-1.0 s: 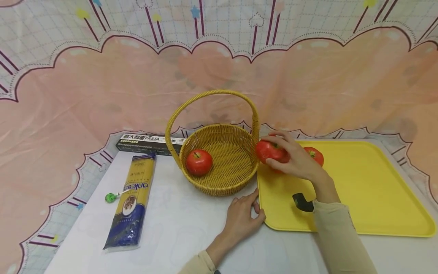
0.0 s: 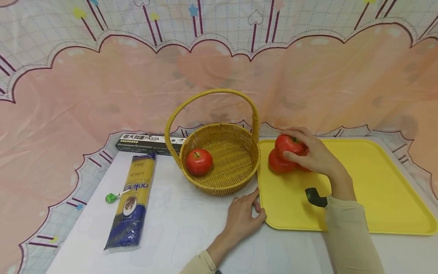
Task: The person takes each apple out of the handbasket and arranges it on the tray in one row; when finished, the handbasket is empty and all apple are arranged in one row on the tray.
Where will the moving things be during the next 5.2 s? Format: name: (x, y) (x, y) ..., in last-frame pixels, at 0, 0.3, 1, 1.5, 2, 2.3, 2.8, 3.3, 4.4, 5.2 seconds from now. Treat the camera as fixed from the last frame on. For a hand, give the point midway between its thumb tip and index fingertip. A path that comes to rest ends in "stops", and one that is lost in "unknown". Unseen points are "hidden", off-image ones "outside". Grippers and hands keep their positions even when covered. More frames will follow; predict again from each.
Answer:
red apple: (290, 146) (296, 145) (308, 144) (316, 143) (323, 144) (327, 144) (333, 146) (338, 148) (337, 153) (336, 154)
right hand: (277, 144) (284, 142) (296, 140) (305, 138) (313, 138) (315, 138) (321, 139) (326, 140) (324, 146) (325, 145)

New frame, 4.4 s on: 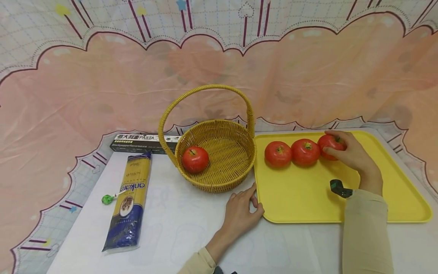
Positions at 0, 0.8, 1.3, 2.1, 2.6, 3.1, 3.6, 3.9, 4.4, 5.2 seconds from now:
right hand: (320, 139) (321, 138) (320, 139) (319, 136) (314, 127) (271, 137) (242, 145) (229, 151) (213, 161) (189, 164)

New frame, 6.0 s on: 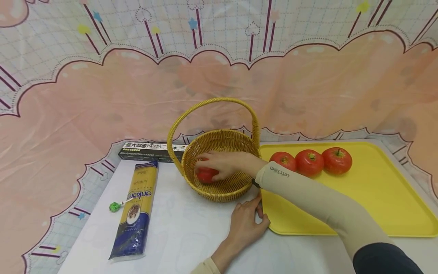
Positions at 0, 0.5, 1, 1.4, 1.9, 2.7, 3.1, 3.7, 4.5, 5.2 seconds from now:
red apple: (207, 170) (213, 171) (218, 169) (226, 163) (235, 159) (245, 159) (253, 158) (267, 157) (291, 150) (309, 149)
right hand: (199, 177) (203, 178) (207, 172) (215, 165) (224, 160) (236, 159) (246, 159) (261, 155) (281, 149) (296, 147)

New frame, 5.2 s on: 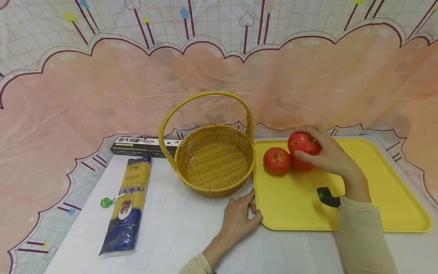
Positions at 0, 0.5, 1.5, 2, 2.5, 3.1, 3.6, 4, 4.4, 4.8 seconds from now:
red apple: (304, 145) (315, 142) (338, 141) (343, 140) (349, 142) (354, 142) (357, 143) (359, 146) (358, 146) (358, 150)
right hand: (290, 143) (301, 139) (325, 136) (330, 136) (335, 135) (341, 135) (346, 135) (348, 137) (347, 138) (345, 143)

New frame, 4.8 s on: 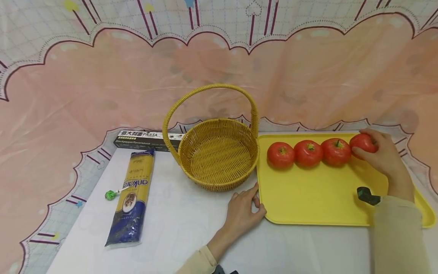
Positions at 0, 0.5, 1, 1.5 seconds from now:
right hand: (351, 139) (349, 144) (347, 148) (345, 150)

